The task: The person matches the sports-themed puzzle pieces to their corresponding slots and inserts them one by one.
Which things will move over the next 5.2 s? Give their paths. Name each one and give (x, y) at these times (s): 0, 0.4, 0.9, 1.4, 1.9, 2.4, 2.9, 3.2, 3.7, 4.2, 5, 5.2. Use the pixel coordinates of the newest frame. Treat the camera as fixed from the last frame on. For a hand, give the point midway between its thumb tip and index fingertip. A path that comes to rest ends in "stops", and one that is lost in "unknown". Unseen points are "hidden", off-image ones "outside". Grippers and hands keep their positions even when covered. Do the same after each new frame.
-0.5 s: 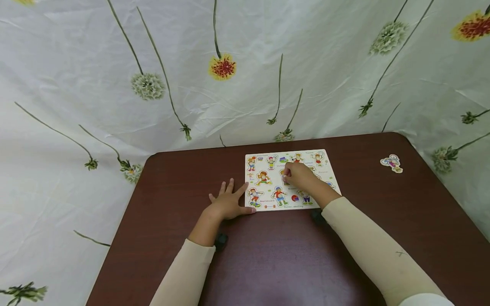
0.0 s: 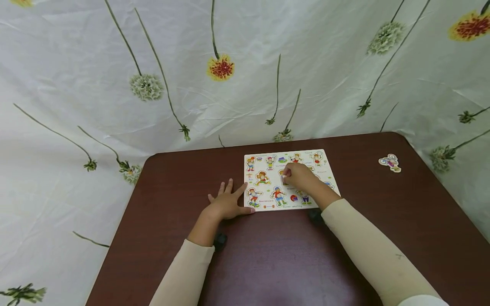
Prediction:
bicycle rider puzzle piece: (390, 163) (390, 163) (390, 163) (390, 163) (390, 163) (390, 163) (389, 162) (389, 162) (378, 160) (352, 161) (316, 173) (311, 174)
right hand: (273, 177) (279, 167) (300, 154) (330, 151) (362, 154) (382, 158) (382, 162) (383, 162) (370, 158) (343, 160) (309, 171) (303, 174)

